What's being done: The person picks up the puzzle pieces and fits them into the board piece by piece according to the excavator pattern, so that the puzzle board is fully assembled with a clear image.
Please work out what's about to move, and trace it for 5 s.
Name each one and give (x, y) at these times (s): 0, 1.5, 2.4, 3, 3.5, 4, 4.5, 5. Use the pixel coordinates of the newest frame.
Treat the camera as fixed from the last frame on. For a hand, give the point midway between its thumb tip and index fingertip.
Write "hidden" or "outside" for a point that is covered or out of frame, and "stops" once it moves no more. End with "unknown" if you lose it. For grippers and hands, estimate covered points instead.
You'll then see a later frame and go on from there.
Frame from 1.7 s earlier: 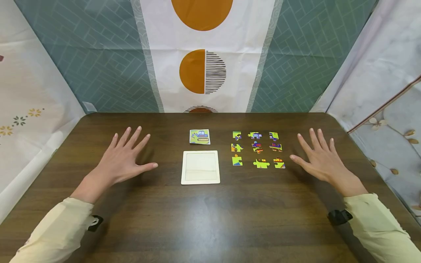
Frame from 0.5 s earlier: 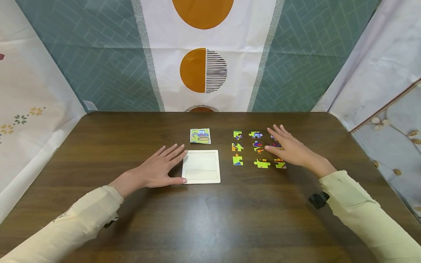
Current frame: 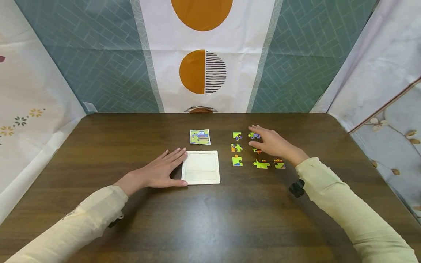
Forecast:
green puzzle piece with excavator arm: (237, 135) (237, 135) (233, 135) (225, 142) (212, 151) (203, 155) (194, 158) (191, 159)
right hand: (248, 136) (236, 135) (232, 135) (224, 142) (211, 151) (202, 156) (194, 157) (190, 159)

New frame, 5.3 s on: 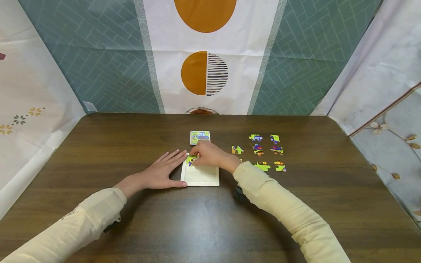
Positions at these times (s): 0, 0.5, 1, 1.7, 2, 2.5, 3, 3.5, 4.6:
right hand: (190, 159) (189, 159) (190, 159) (198, 156) (202, 156) (211, 147) (223, 138) (241, 132) (256, 137)

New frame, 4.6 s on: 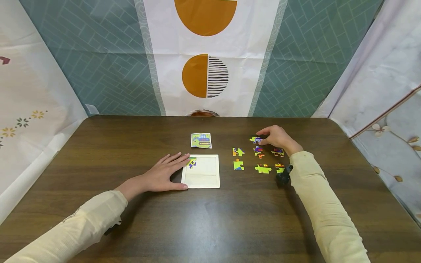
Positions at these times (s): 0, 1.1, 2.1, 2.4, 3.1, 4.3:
puzzle piece with blue cab window: (257, 140) (256, 138) (242, 142) (234, 145) (217, 153) (201, 160)
right hand: (257, 139) (256, 138) (242, 143) (234, 146) (216, 155) (201, 162)

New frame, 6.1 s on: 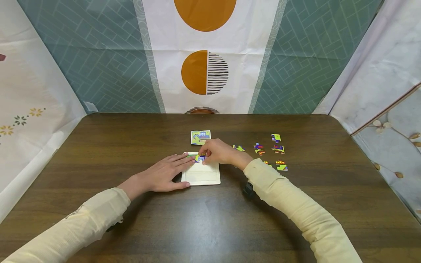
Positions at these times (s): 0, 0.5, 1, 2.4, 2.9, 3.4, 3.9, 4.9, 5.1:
right hand: (198, 160) (198, 160) (202, 153) (254, 128) (274, 132) (277, 136) (276, 138) (274, 135) (270, 135)

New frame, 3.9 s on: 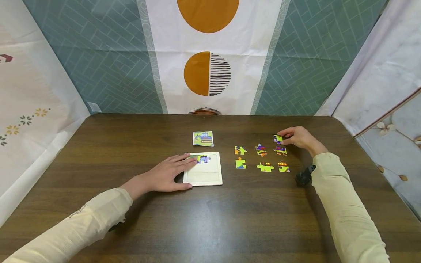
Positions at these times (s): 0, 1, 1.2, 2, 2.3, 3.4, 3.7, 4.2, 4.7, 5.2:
green and purple corner puzzle piece: (278, 139) (276, 136) (272, 136) (259, 137) (254, 140) (228, 150) (221, 154) (214, 157) stops
right hand: (278, 139) (277, 136) (273, 136) (259, 137) (255, 139) (228, 150) (221, 154) (212, 158) stops

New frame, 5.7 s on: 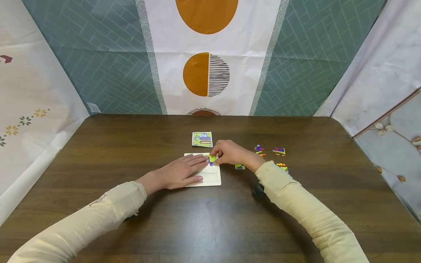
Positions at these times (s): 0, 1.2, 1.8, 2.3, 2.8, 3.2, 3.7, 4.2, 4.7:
left hand: (203, 171) (203, 171) (202, 171) (196, 169) (188, 171) unknown
right hand: (209, 160) (210, 160) (210, 161) (210, 160) (210, 161) (212, 159) (223, 149) (233, 148) (238, 150)

